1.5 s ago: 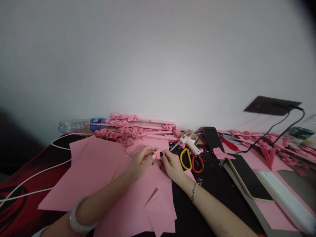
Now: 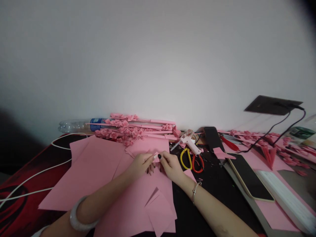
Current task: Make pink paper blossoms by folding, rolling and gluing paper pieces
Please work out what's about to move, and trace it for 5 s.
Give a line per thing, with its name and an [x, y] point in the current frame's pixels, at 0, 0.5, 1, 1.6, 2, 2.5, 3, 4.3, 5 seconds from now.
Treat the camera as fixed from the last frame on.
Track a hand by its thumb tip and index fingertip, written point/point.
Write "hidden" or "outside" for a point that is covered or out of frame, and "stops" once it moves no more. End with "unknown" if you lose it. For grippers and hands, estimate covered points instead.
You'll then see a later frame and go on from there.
left hand: [157, 155]/[154, 167] [160, 159]/[155, 165] [160, 158]/[156, 164] [158, 155]/[156, 160] [158, 156]/[156, 161] stops
right hand: [160, 156]/[161, 164] [159, 155]/[162, 164] [160, 155]/[164, 164] [158, 159]/[159, 154] [158, 157]/[160, 157] [160, 156]/[162, 159] [160, 154]/[163, 158] [157, 156]/[162, 162] [159, 154]/[163, 162]

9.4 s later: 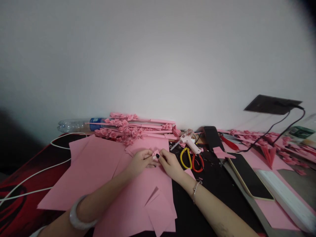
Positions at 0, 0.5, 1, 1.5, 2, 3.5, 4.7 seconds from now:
left hand: [159, 156]/[154, 158] [160, 158]/[156, 159] [161, 161]/[156, 163] [160, 157]/[157, 159] [160, 157]/[155, 161] [160, 159]/[158, 169] [162, 163]/[157, 169]
right hand: [159, 156]/[162, 161] [163, 153]/[163, 158] [161, 155]/[162, 161] [164, 153]/[158, 156] [162, 155]/[156, 157] [163, 154]/[153, 160] [164, 154]/[157, 160]

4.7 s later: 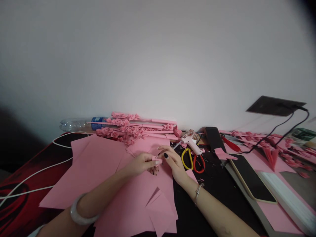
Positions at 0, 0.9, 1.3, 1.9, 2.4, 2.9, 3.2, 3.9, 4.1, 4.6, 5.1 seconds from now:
left hand: [163, 163]/[159, 169] [162, 171]/[157, 175] [163, 162]/[158, 165] [157, 154]/[157, 150] [158, 157]/[157, 154] [159, 158]/[156, 154] [159, 158]/[156, 155] [162, 161]/[156, 157] stops
right hand: [166, 154]/[159, 160] [157, 162]/[162, 170] [162, 155]/[163, 162] [157, 159]/[157, 156] [159, 156]/[158, 158] [161, 156]/[162, 159] [162, 154]/[163, 158] [161, 155]/[164, 159] [160, 154]/[164, 159] [158, 155]/[164, 157] [161, 151]/[163, 160]

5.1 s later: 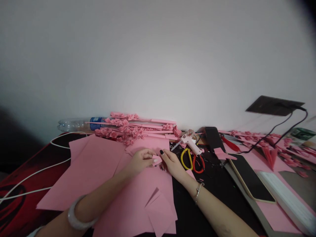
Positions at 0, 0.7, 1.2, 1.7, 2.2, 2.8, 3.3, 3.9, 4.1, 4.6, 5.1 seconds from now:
small folded pink paper piece: [157, 160] [156, 159] [156, 159] [158, 159] [157, 157] [156, 154] [155, 154] [156, 156] [156, 156] [157, 156] [154, 157]
right hand: [160, 151]/[162, 161] [158, 157]/[164, 164] [161, 155]/[162, 161] [163, 152]/[162, 155] [161, 154]/[162, 158] [159, 157]/[161, 161] [159, 158]/[159, 159] [160, 155]/[163, 163] [160, 156]/[164, 163] [163, 153]/[164, 159] [163, 154]/[159, 156]

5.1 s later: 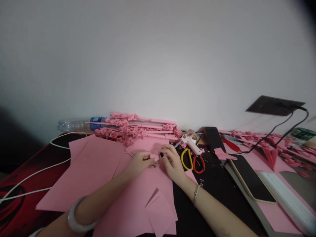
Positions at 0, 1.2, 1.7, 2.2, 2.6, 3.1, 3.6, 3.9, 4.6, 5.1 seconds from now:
small folded pink paper piece: [155, 157] [155, 160] [154, 160] [155, 160] [154, 159] [155, 160] [157, 160] [157, 165] [155, 158] [155, 156]
left hand: [161, 158]/[157, 161] [159, 162]/[156, 167] [161, 160]/[157, 165] [163, 161]/[155, 167] [161, 160]/[155, 168] [162, 162]/[157, 168] [163, 164]/[158, 169] [163, 170]/[157, 176] [157, 159]/[154, 163] [156, 157]/[154, 161]
right hand: [163, 155]/[159, 156] [158, 159]/[155, 160] [160, 156]/[155, 158] [162, 155]/[156, 160] [162, 156]/[153, 159] [163, 157]/[154, 162] [165, 153]/[160, 157] [156, 161]/[163, 170] [163, 152]/[162, 155] [164, 151]/[162, 154]

